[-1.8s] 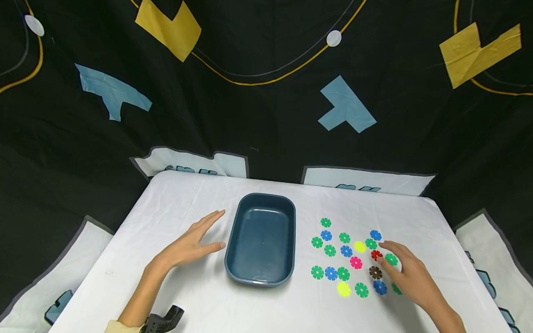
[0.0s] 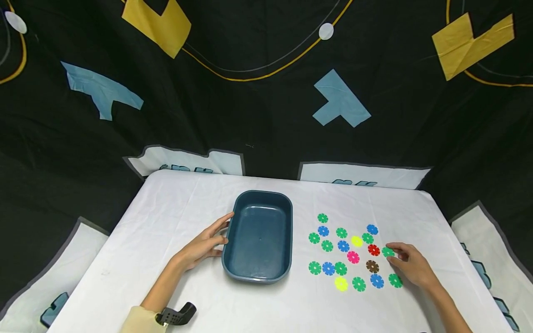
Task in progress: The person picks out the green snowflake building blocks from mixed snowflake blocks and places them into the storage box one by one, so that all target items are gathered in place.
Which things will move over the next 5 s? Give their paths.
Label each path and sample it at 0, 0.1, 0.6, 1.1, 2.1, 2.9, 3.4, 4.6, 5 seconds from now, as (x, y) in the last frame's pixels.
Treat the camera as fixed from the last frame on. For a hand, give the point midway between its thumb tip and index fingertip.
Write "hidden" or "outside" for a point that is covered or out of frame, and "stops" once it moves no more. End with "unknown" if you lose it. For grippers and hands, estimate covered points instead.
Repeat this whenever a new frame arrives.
green snowflake block: (388, 252) (388, 252) (389, 251) (352, 241) (248, 251) (240, 263) stops
right hand: (381, 250) (381, 251) (384, 247) (346, 235) (245, 247) (238, 257) (238, 256) (266, 239) (327, 239)

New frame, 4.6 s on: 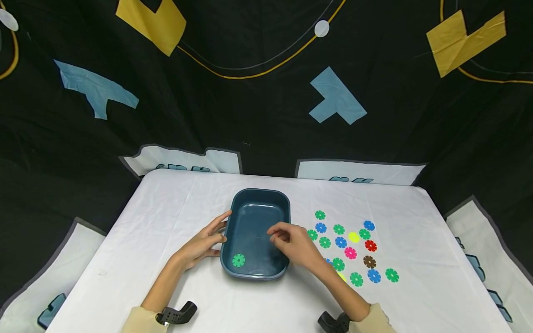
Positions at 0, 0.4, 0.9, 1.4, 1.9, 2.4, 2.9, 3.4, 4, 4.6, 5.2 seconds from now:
green snowflake block: (392, 275) (392, 275) (392, 275) (392, 275) (392, 275) (365, 256) (309, 238) (253, 240) (245, 246) stops
right hand: (264, 236) (324, 236) (373, 260) (384, 272) (385, 271) (358, 250) (303, 233) (248, 236) (241, 241) stops

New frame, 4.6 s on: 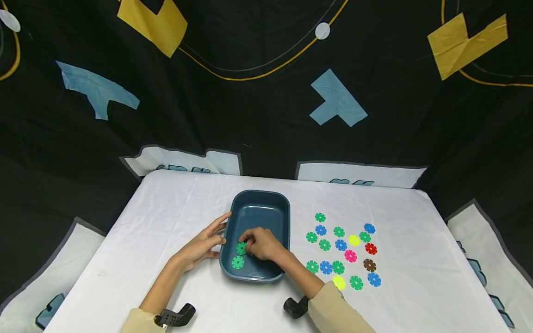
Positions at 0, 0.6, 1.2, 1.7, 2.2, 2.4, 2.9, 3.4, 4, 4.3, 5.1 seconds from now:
green snowflake block: (312, 266) (312, 266) (312, 266) (312, 266) (312, 266) (312, 266) (312, 266) (312, 267) (296, 237) (276, 233) (248, 232)
right hand: (239, 244) (239, 243) (238, 239) (274, 235) (307, 258) (305, 261) (305, 265) (306, 264) (290, 234) (270, 230) (244, 228)

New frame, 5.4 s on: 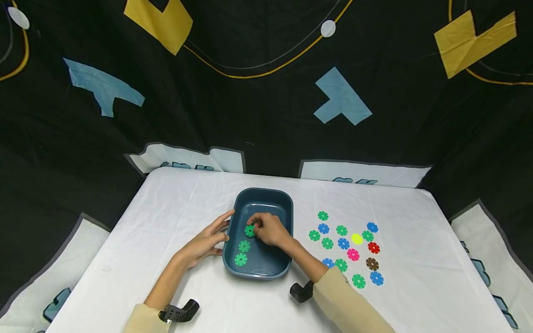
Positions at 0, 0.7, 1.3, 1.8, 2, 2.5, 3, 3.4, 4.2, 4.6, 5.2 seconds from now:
green snowflake block: (327, 243) (327, 243) (327, 243) (327, 243) (327, 243) (327, 243) (327, 243) (327, 243) (328, 242) (323, 240) (284, 219)
right hand: (245, 226) (245, 227) (245, 227) (247, 221) (258, 217) (302, 223) (319, 241) (319, 240) (321, 241) (316, 237) (278, 215)

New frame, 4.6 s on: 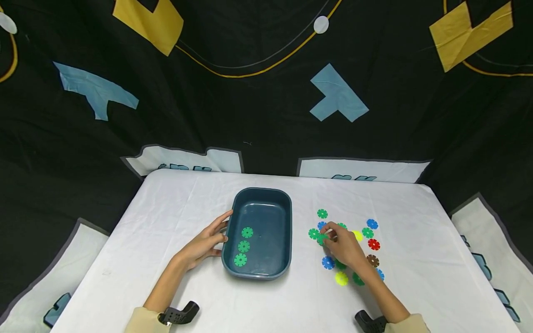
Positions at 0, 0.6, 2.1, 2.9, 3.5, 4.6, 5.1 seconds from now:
green snowflake block: (322, 239) (283, 219) (249, 220) stops
right hand: (316, 235) (277, 215) (246, 216) (254, 203) (304, 214) (309, 232) (309, 229)

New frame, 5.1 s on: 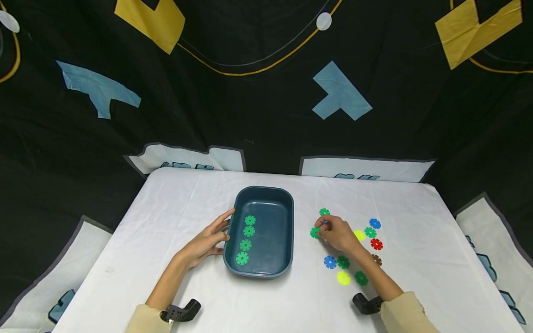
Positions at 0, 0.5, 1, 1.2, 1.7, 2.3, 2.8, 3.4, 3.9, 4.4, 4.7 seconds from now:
green snowflake block: (316, 232) (301, 214) (271, 201) (262, 201) (255, 205) (252, 208) stops
right hand: (311, 228) (295, 210) (267, 197) (258, 197) (251, 201) (249, 205) (250, 206) (263, 195) (311, 207) (319, 212) (318, 211)

